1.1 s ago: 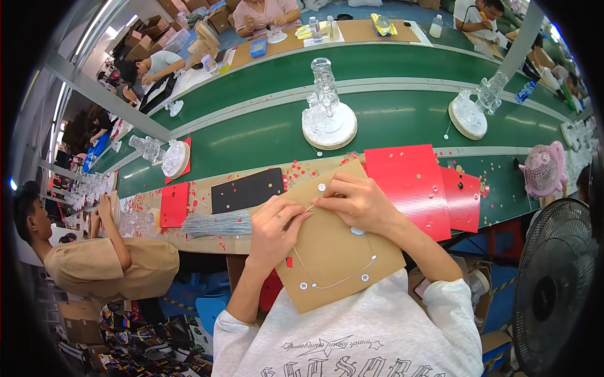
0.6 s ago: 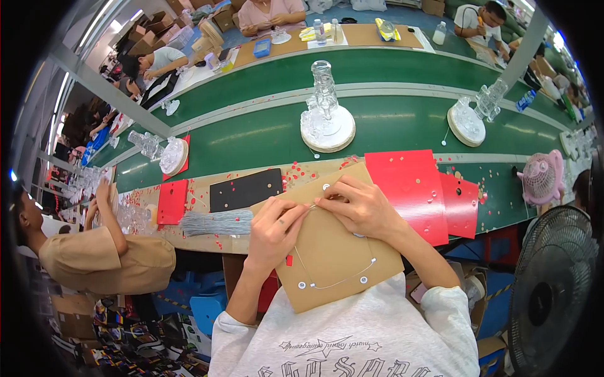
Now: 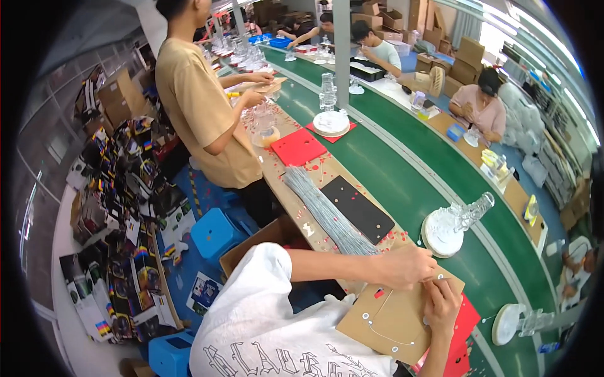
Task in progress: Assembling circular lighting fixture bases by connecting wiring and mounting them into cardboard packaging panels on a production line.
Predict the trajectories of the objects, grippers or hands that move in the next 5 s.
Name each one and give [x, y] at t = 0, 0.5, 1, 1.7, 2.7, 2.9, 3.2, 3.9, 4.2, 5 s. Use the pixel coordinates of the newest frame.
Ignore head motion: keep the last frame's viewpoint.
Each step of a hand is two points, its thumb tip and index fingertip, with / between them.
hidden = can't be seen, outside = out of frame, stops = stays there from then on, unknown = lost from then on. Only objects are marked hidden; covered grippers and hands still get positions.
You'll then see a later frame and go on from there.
red and brown cardboard panel with a clear lamp wired to it: [401, 309] [401, 307] [406, 313] [406, 309] [401, 316] [402, 315] [410, 314] [452, 276] [509, 261] [477, 267]
left hand: [417, 279]/[421, 277] [416, 278]/[421, 271] [417, 297]/[414, 289] [405, 280]/[435, 277] [403, 291]/[426, 291] [407, 291]/[428, 291] [410, 286]/[428, 285] [341, 189]/[345, 183] [368, 208]/[372, 205] [401, 246]/[404, 249]
right hand: [429, 289]/[428, 282] [435, 284]/[437, 282] [439, 284]/[441, 278] [427, 290]/[434, 286] [426, 292]/[433, 268] [427, 294]/[430, 268] [460, 292]/[461, 282] [445, 328]/[459, 313] [511, 287]/[521, 271] [546, 306]/[557, 298]

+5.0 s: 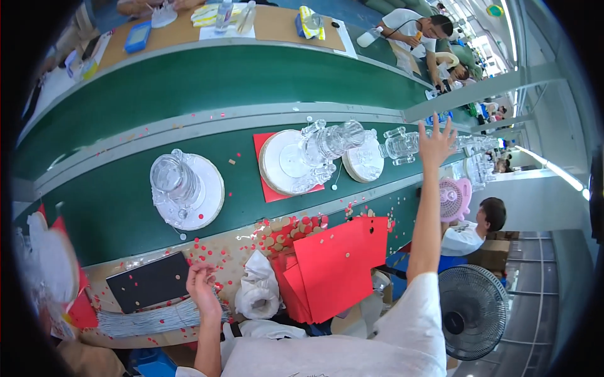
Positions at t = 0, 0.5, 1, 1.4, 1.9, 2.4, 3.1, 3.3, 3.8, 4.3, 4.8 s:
clear tower lamp with round white base: [370, 154] [430, 175] [205, 310] [198, 312] [271, 306] [286, 299] [263, 288] [262, 296] [244, 281] [244, 275] [235, 281]
left hand: [202, 268]/[206, 266] [261, 294]/[271, 283] [197, 345]/[198, 320] [184, 374]/[175, 353] outside/[248, 363] [250, 337]/[251, 315] [225, 361]/[223, 339] [223, 373]/[199, 361] [242, 355]/[241, 350] [252, 358]/[256, 360] [251, 362]/[257, 365]
right hand: [420, 134]/[433, 121] [467, 214]/[490, 208] [341, 326]/[346, 320] [263, 300]/[257, 288] [290, 374]/[290, 363] [308, 372]/[303, 359] [298, 375]/[278, 374] [299, 374]/[280, 373] [285, 373]/[277, 370] [373, 238]/[381, 229] [339, 246]/[364, 231]

